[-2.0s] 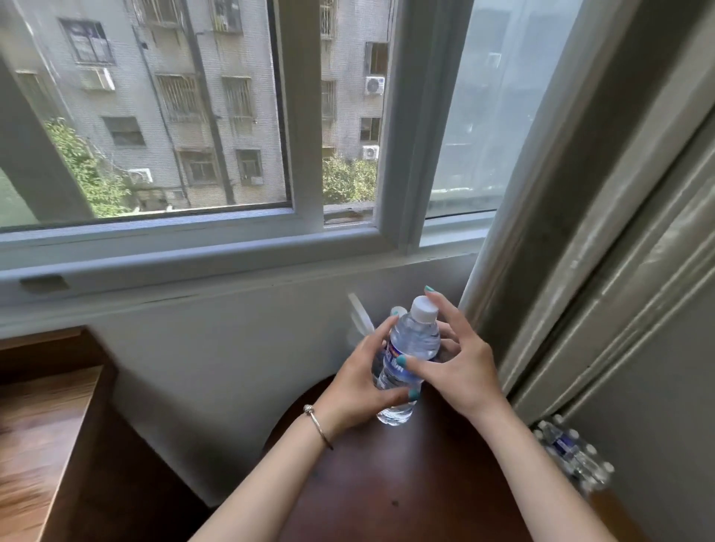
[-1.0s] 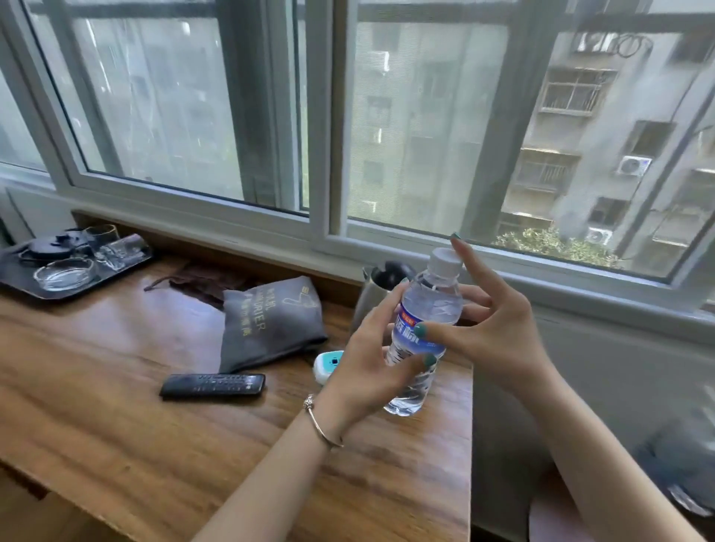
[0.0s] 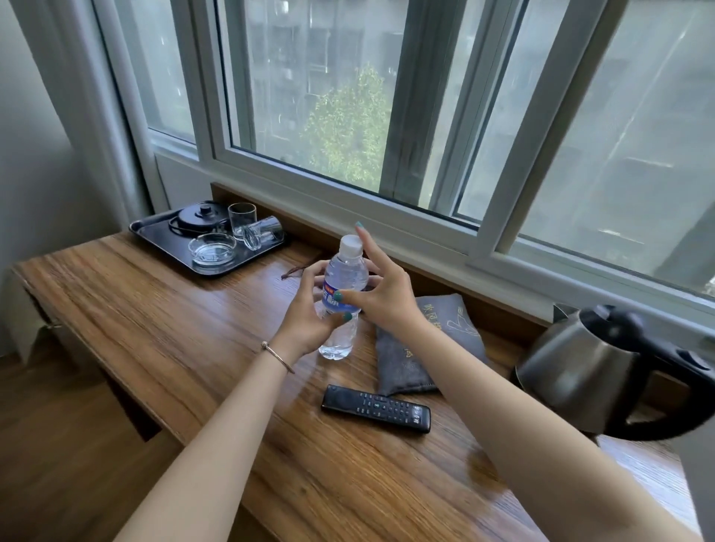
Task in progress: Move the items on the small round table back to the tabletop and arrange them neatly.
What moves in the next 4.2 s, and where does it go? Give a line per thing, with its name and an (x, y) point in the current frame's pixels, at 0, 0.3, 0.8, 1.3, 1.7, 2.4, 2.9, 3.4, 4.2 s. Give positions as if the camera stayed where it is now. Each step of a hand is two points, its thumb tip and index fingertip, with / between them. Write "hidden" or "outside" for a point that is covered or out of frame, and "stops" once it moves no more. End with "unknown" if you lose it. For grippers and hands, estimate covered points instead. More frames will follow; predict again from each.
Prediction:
left hand: (353, 315)/(335, 262) (350, 314)/(329, 258) (354, 314)/(332, 258) (366, 310)/(325, 237) (488, 336)/(472, 241) outside outside outside outside
right hand: (335, 295)/(359, 223) (332, 297)/(351, 231) (339, 301)/(357, 235) (373, 317)/(416, 235) (487, 346)/(546, 260) outside outside outside outside

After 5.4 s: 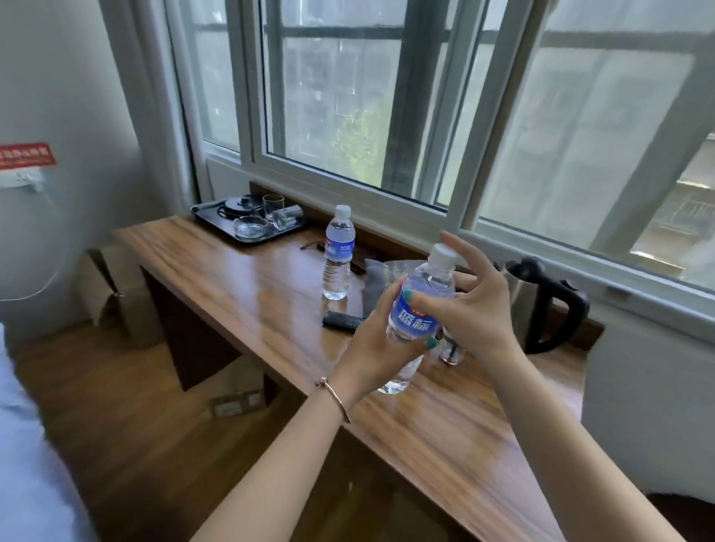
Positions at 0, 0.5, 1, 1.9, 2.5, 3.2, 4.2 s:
water bottle with blue label: (416, 318) (299, 276) (275, 238) (295, 241) (300, 243) (298, 252) (298, 252)
left hand: (437, 336)/(414, 273) (312, 289)/(285, 248) (287, 242)/(268, 215) (291, 243)/(285, 217) (283, 239)/(285, 210) (274, 214)/(287, 193) (335, 227)/(365, 190)
right hand: (410, 299)/(439, 237) (286, 264)/(296, 214) (260, 223)/(270, 184) (271, 222)/(289, 185) (278, 226)/(294, 193) (271, 185)/(294, 162) (364, 223)/(385, 222)

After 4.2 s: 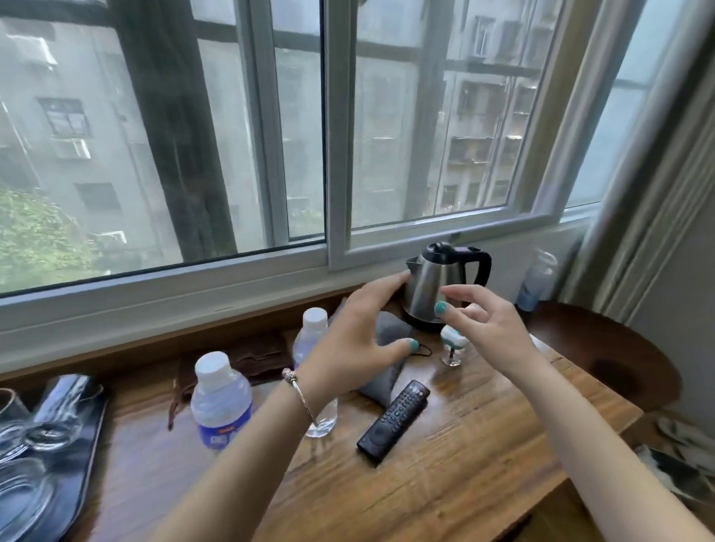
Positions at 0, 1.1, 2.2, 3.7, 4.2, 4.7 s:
steel electric kettle with black handle: (439, 285) (437, 287) (445, 232) outside outside outside
left hand: (412, 341)/(406, 272) (455, 271)/(438, 240) (466, 208)/(443, 181) outside outside outside
right hand: (438, 309)/(440, 291) (465, 265)/(470, 244) (485, 196)/(489, 183) outside outside outside

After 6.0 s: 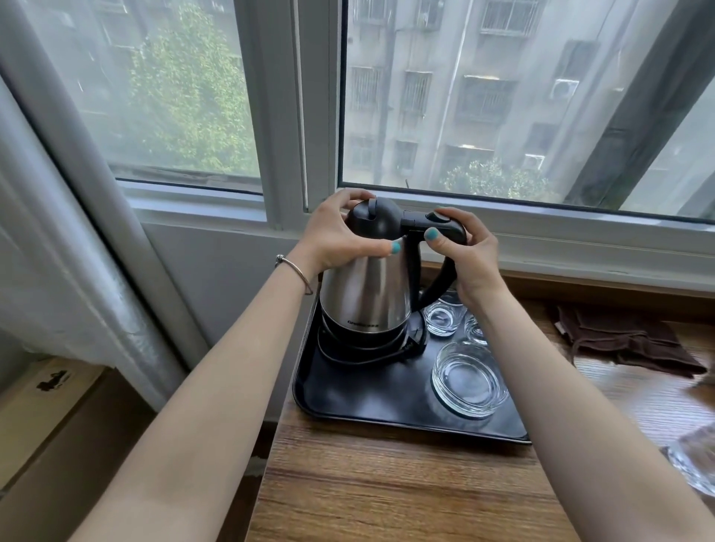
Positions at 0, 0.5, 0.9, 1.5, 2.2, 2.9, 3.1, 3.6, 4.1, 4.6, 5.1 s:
clear drinking glass: (476, 327) (476, 327) (476, 327) (476, 327) (476, 327) (488, 314) (495, 311) (564, 316) (591, 316) (643, 309) (652, 317)
left hand: (392, 246)/(375, 200) (392, 256)/(375, 210) (396, 259)/(377, 208) (404, 259)/(384, 205) (496, 279)/(500, 210) (494, 308)/(500, 269) (503, 325)/(501, 267) (572, 317)/(534, 246) (579, 313)/(568, 267) (638, 312)/(583, 259) (596, 360)/(612, 276)
right hand: (426, 234)/(437, 212) (426, 243)/(437, 220) (425, 242)/(433, 220) (417, 244)/(428, 222) (510, 282)/(520, 242) (488, 343)/(498, 288) (493, 342)/(504, 289) (557, 352)/(549, 277) (575, 343)/(595, 254) (583, 347)/(617, 291) (590, 346)/(623, 285)

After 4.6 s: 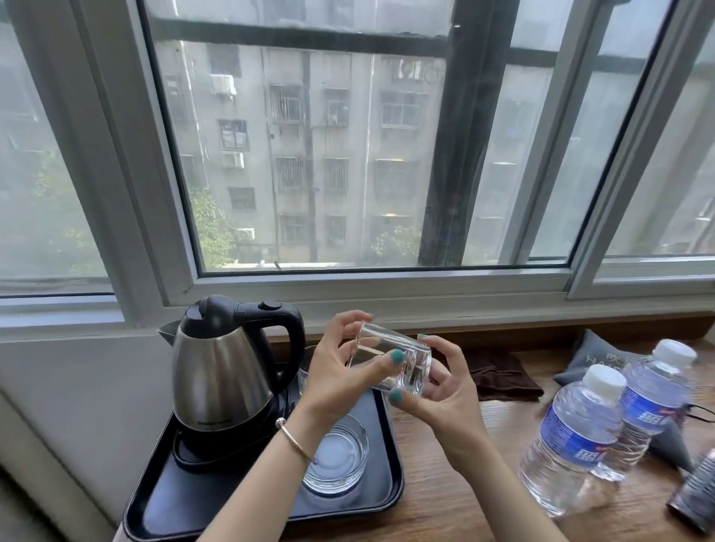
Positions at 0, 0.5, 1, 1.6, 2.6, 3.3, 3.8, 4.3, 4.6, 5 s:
clear drinking glass: (391, 360) (396, 365) (379, 356) (369, 357) (354, 365) (353, 375) stops
clear drinking glass: (320, 374) (320, 374) (320, 374) (320, 374) (320, 374) (320, 374) (319, 376) (323, 332) (339, 307) (364, 326)
left hand: (404, 361)/(375, 320) (404, 409)/(403, 330) (405, 389)/(371, 343) (360, 408)/(336, 338) (345, 413)/(326, 347) (340, 415)/(323, 353) (324, 422)/(307, 361) (332, 416)/(317, 353) (344, 392)/(321, 332) (381, 349)/(343, 285)
right hand: (388, 399)/(414, 341) (392, 397)/(409, 337) (379, 386)/(392, 322) (359, 374)/(374, 329) (343, 380)/(353, 340) (328, 380)/(332, 322) (312, 384)/(308, 344) (314, 342)/(313, 302) (330, 318)/(335, 265) (360, 340)/(368, 268)

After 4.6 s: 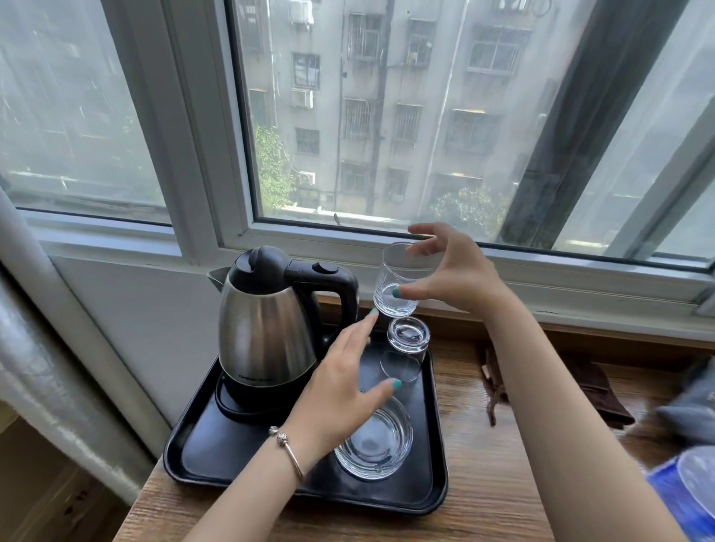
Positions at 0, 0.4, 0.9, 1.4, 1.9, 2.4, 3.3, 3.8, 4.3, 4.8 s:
clear drinking glass: (403, 279) (449, 323) (503, 325) (520, 335) (534, 379) (519, 362) (472, 368) (427, 344) (375, 345) (359, 344)
left hand: (397, 380)/(380, 308) (455, 349)/(416, 258) (501, 333)/(458, 259) (492, 339)/(451, 256) (466, 383)/(465, 290) (480, 379)/(438, 301) (472, 396)/(432, 320) (378, 308)/(375, 249) (360, 275)/(355, 254) (356, 261)/(342, 245)
right hand: (392, 292)/(406, 230) (433, 335)/(454, 243) (494, 367)/(509, 276) (481, 355)/(508, 295) (505, 375)/(522, 295) (515, 340)/(516, 289) (443, 376)/(454, 296) (427, 349)/(435, 282) (383, 357)/(382, 300) (364, 353)/(365, 310)

